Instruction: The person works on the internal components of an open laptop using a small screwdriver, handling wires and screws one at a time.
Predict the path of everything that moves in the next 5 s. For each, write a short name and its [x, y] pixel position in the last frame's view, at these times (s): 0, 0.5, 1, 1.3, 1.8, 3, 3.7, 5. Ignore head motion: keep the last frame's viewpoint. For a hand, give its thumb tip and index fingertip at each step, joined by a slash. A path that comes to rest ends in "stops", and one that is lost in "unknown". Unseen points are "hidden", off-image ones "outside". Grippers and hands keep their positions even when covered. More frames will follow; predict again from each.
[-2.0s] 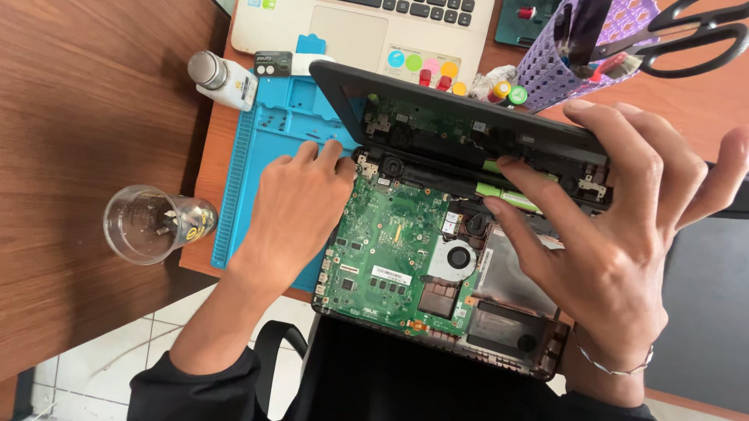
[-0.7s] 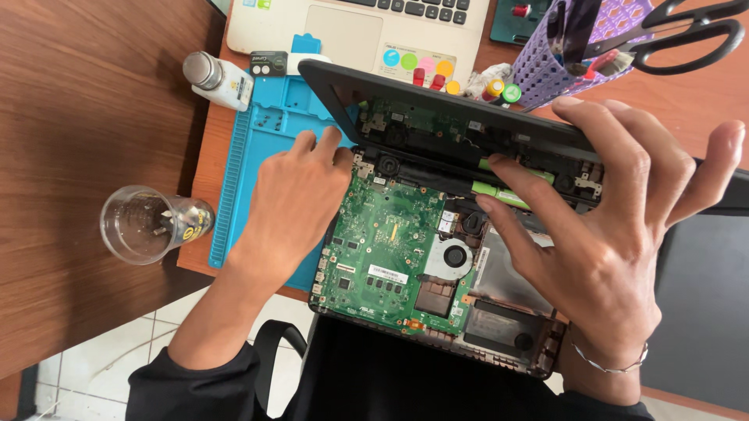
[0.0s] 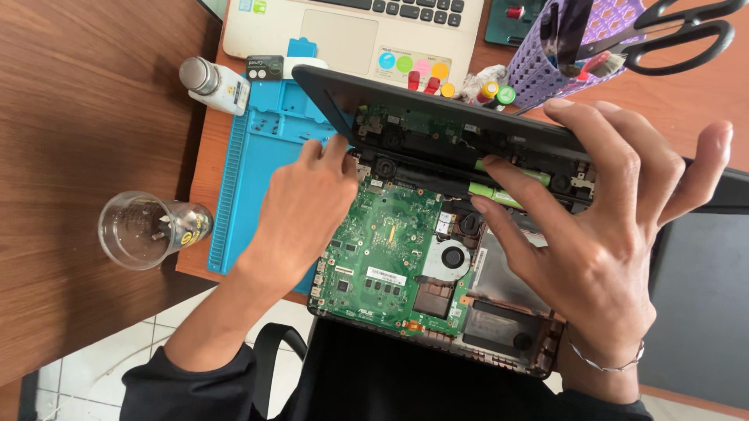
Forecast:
small green screwdriver: hidden [269, 172] [268, 182] [272, 179] [285, 189] [407, 198] [407, 205] [341, 171]
black laptop with exposed motherboard: [446, 223] [441, 225] [429, 228] [428, 229] [433, 226] [458, 226] stops
tiny black screw: hidden hidden [305, 157] [311, 157] [331, 170] [471, 198] [472, 202] hidden
left hand: [325, 187]/[330, 175] [265, 170]/[255, 174] [265, 187]/[257, 186] [271, 182]/[264, 182] [275, 192]/[271, 192] [394, 200]/[383, 190] [394, 213]/[385, 200] [338, 177]/[324, 177]
right hand: [477, 199]/[494, 175] [484, 205]/[502, 180] [496, 195]/[510, 171] [492, 197]/[508, 172] [477, 203]/[494, 174] [473, 206]/[488, 201] [474, 211]/[488, 202] [467, 211]/[484, 177]

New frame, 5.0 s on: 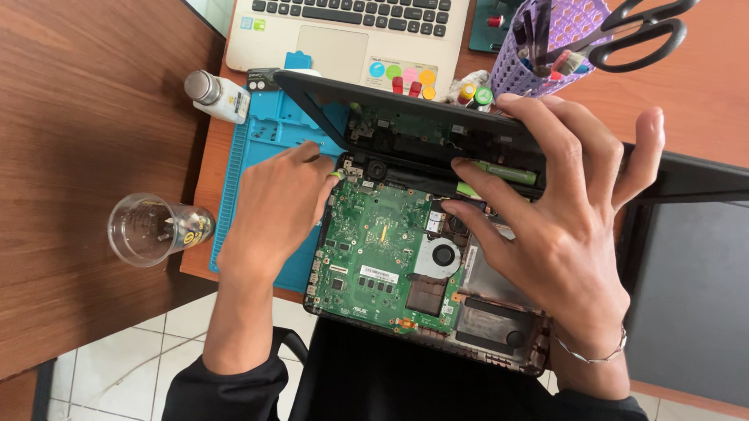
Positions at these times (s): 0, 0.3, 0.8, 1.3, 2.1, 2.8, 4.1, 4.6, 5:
left hand: [333, 181]/[320, 181] [336, 180]/[323, 180] [334, 183]/[340, 171] [333, 194]/[345, 175] [333, 197]/[347, 175] [341, 178]/[334, 165] [336, 190]/[343, 174] [335, 188]/[338, 174] [332, 194]/[338, 179]

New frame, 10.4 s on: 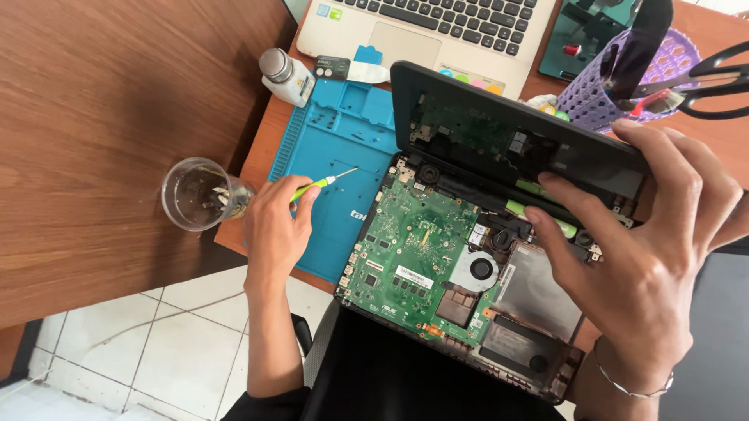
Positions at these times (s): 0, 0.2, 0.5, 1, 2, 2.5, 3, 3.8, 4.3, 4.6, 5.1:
small green screwdriver: [316, 185] [314, 186] [317, 187] [318, 185] [327, 192] [381, 212] [469, 255] [471, 263] [470, 264] stops
black laptop with exposed motherboard: [479, 234] [478, 235] [477, 236] [478, 238] [476, 236] [493, 240] stops
tiny black screw: [350, 164] [350, 164] [355, 168] [355, 169] [370, 176] [444, 224] [520, 274] [515, 281] [513, 284] [508, 283] [506, 281]
left hand: [318, 187]/[310, 188] [312, 189]/[305, 193] [315, 190]/[309, 191] [315, 189]/[308, 190] [322, 193]/[316, 196] [375, 213]/[369, 212] [467, 259]/[462, 251] [470, 267]/[465, 258] [468, 267]/[463, 259] [464, 269]/[462, 260] [461, 265]/[459, 257]
right hand: [538, 215]/[557, 195] [541, 212]/[559, 189] [541, 208]/[558, 186] [546, 204]/[564, 176] [555, 200]/[575, 187] [516, 266]/[533, 254] [515, 290]/[521, 268] [514, 288]/[523, 279] [508, 290]/[516, 282] [503, 289]/[511, 281] [503, 288]/[508, 276]

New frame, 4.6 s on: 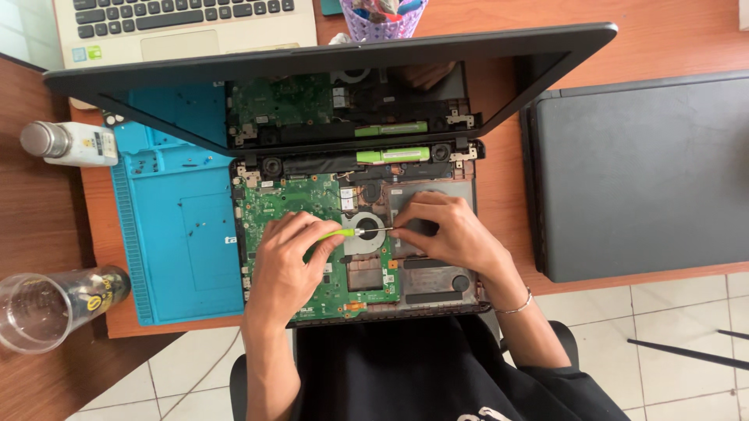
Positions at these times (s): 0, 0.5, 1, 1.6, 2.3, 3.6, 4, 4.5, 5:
small green screwdriver: [344, 233] [344, 232] [339, 227] [331, 221] [349, 203] hidden hidden hidden [437, 161]
tiny black screw: [391, 228] [389, 227] [383, 217] [377, 206] [396, 187] hidden hidden hidden hidden
left hand: [344, 239]/[338, 231] [341, 237]/[336, 229] [335, 229]/[331, 225] [331, 222]/[326, 216] [346, 207]/[342, 203] [425, 163]/[424, 162] [425, 163]/[426, 162] [422, 164]/[424, 162] [429, 163]/[420, 163]
right hand: [394, 235]/[398, 224] [393, 234]/[393, 221] [452, 189]/[455, 184] [490, 128]/[505, 109] [486, 129]/[506, 103] [490, 128]/[503, 113] [493, 128]/[502, 112] [492, 127]/[500, 110] [488, 128]/[496, 107]

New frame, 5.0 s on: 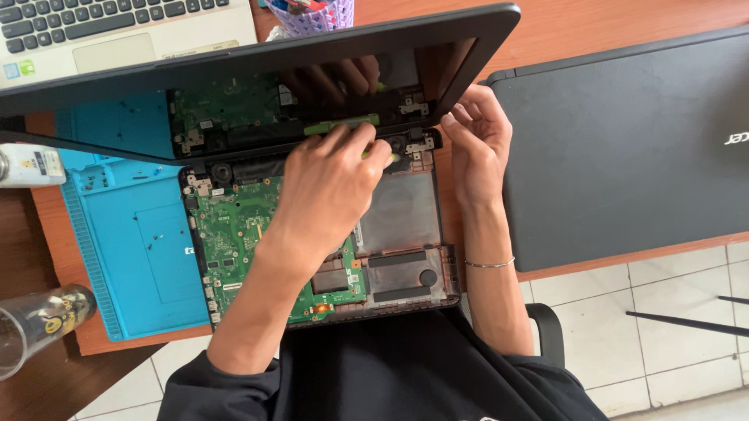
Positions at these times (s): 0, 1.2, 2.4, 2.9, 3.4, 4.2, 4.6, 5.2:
small green screwdriver: [391, 158] [348, 172] [336, 185] [334, 187] [339, 187] [372, 174] [362, 177] [355, 182]
left hand: [382, 160]/[373, 160] [341, 171]/[327, 175] [325, 185]/[317, 188] [324, 185]/[316, 189] [330, 185]/[322, 189] [365, 177]/[359, 180] [353, 181]/[348, 182] [346, 184]/[341, 182]
right hand: [446, 118]/[451, 95] [414, 162]/[414, 151] [414, 166]/[421, 162] [416, 166]/[421, 162] [423, 168]/[416, 154] [417, 173]/[416, 156] [406, 174]/[422, 167] [409, 167]/[420, 166]

